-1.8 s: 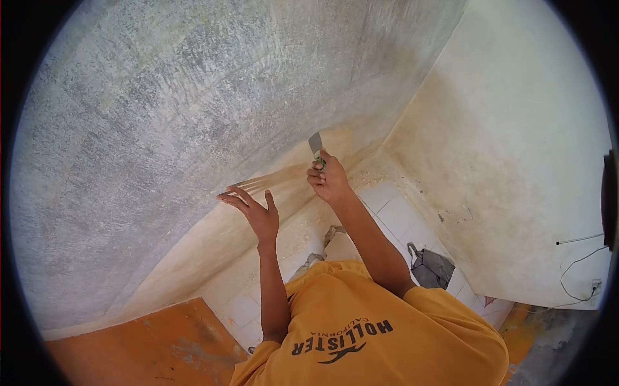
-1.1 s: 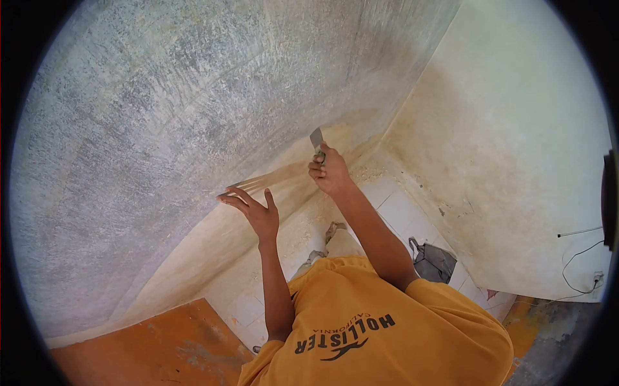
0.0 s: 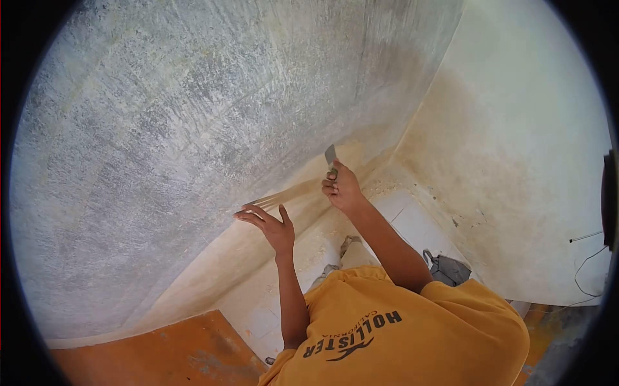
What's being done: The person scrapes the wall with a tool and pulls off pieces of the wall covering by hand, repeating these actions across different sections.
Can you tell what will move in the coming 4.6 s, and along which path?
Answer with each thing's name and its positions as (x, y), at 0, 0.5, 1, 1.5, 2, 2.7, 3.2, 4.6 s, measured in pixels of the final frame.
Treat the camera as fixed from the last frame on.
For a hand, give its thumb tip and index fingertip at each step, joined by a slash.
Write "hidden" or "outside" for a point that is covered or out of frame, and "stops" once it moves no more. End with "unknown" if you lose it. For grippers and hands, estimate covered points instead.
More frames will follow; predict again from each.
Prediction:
metal scraper with green handle: (332, 164) (329, 164) (332, 167) (327, 167) (300, 190) (303, 188) (298, 192) (336, 223)
left hand: (280, 205)/(244, 205) (278, 204)/(244, 204) (278, 207)/(245, 204) (279, 210)/(244, 205) (273, 210)/(243, 203) (274, 212)/(244, 204) (272, 216)/(244, 207) (330, 224)/(315, 216)
right hand: (335, 160)/(333, 166) (331, 163)/(330, 168) (334, 166)/(330, 165) (330, 165)/(328, 172) (305, 189)/(302, 195) (306, 183)/(301, 192) (302, 184)/(298, 198) (342, 225)/(338, 208)

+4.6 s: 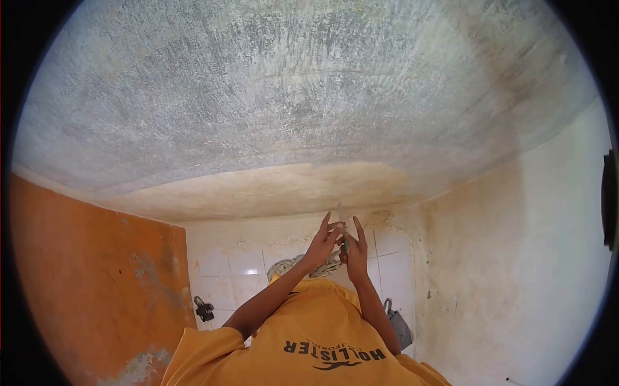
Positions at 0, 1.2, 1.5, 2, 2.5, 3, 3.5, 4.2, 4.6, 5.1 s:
metal scraper with green handle: (343, 230) (364, 178) (365, 177) (351, 178) (348, 179) (319, 180) (365, 176) (344, 177) (355, 177) (356, 176)
left hand: (338, 227)/(329, 211) (370, 180)/(354, 172) (372, 177)/(354, 171) (355, 177)/(341, 171) (358, 176)/(342, 170) (326, 179)/(319, 173) (373, 177)/(358, 170) (350, 176)/(339, 170) (361, 176)/(349, 169) (363, 176)/(347, 170)
right hand: (348, 235)/(354, 218) (414, 196)/(403, 186) (420, 176)/(410, 168) (413, 174)/(404, 168) (408, 168)/(399, 167) (415, 164)/(406, 165) (411, 165)/(403, 166) (408, 167)/(400, 167) stops

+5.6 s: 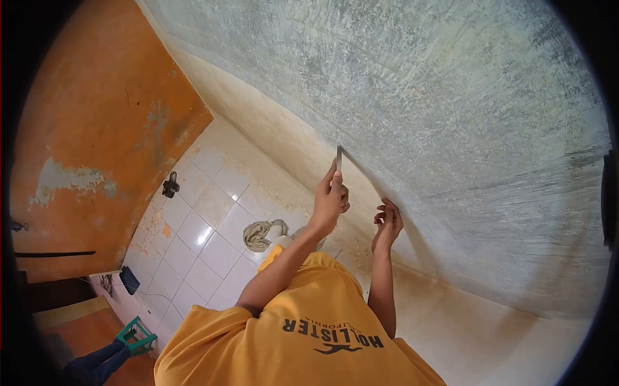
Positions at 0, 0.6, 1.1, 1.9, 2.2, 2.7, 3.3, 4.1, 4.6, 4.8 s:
metal scraper with green handle: (339, 169) (324, 162) (325, 160) (329, 161) (331, 174) (357, 230) (373, 218) (353, 188) (352, 187) (349, 182)
left hand: (342, 172)/(340, 161) (329, 164)/(329, 154) (328, 162)/(327, 152) (330, 163)/(332, 155) (330, 178)/(331, 171) (351, 225)/(345, 221) (305, 141)/(299, 128) (305, 136)/(301, 121) stops
right hand: (388, 206)/(383, 200) (386, 203)/(381, 198) (386, 203)/(381, 198) (385, 204)/(380, 199) (387, 208)/(379, 202) (354, 233)/(347, 231) (368, 220)/(369, 215) (353, 187)/(350, 186) stops

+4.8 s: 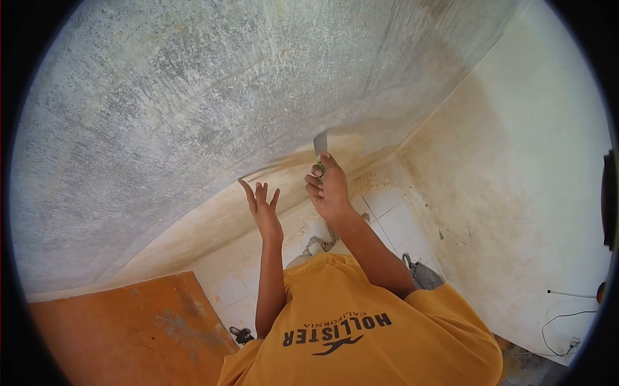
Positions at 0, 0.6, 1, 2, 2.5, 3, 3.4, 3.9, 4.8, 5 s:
metal scraper with green handle: (320, 156) (326, 155) (323, 154) (327, 155) (337, 151) (359, 145) (340, 145) (348, 142) (313, 161) (315, 156)
left hand: (259, 186)/(241, 181) (263, 183)/(243, 178) (272, 178)/(243, 177) (291, 183)/(253, 179) (293, 180)/(255, 177) (293, 177)/(255, 175) (288, 173)/(251, 174) (284, 177)/(253, 178) (264, 198)/(240, 200) (263, 200)/(239, 202)
right hand: (325, 153)/(322, 156) (326, 152)/(323, 156) (326, 153)/(323, 158) (330, 153)/(327, 156) (337, 148)/(332, 148) (365, 151)/(355, 138) (347, 148)/(338, 139) (357, 149)/(344, 137) (322, 161)/(314, 155) (324, 159)/(316, 152)

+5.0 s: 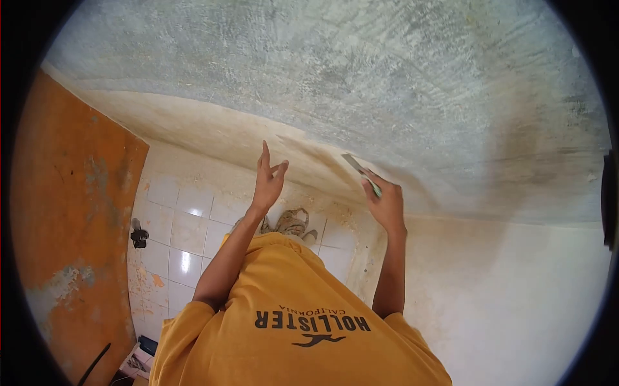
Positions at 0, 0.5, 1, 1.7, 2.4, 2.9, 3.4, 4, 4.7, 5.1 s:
metal scraper with green handle: (362, 173) (360, 174) (357, 176) (376, 182) (367, 177) (369, 180) (363, 178) (366, 179) (373, 179) (364, 175)
left hand: (286, 159)/(262, 139) (295, 155)/(272, 135) (304, 152)/(283, 131) (307, 157)/(289, 134) (306, 155)/(290, 133) (303, 158)/(285, 138) (303, 157)/(283, 139) (299, 163)/(281, 144) (294, 166)/(276, 151) (289, 169)/(279, 155)

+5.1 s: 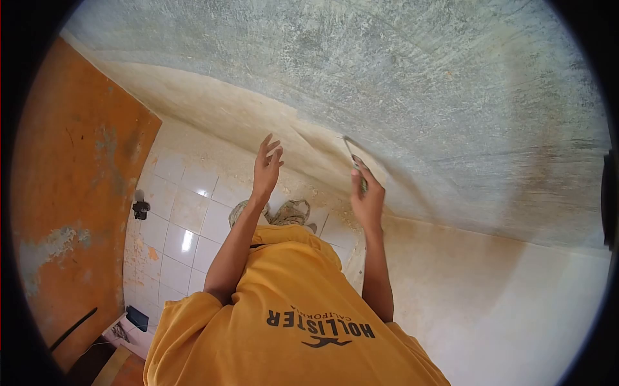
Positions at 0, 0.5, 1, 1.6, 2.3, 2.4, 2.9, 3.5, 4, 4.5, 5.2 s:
metal scraper with green handle: (354, 159) (362, 164) (350, 161) (349, 161) (352, 160) (357, 161) (335, 149) (348, 157) (352, 160) (359, 180) (342, 172)
left hand: (278, 147)/(272, 134) (282, 153)/(276, 139) (280, 150)/(274, 139) (280, 147)/(274, 136) (277, 141)/(270, 131) (283, 141)/(277, 130) (293, 149)/(287, 138) (288, 150)/(283, 142) (301, 156)/(299, 148) (354, 184)/(353, 176) (353, 177)/(336, 160)
right hand: (356, 172)/(358, 159) (358, 173)/(360, 161) (351, 173)/(352, 162) (350, 171)/(352, 160) (355, 171)/(355, 159) (357, 173)/(358, 160) (343, 164)/(344, 153) (348, 171)/(348, 159) (352, 173)/(352, 158) (367, 195)/(377, 174) (387, 217)/(391, 196)

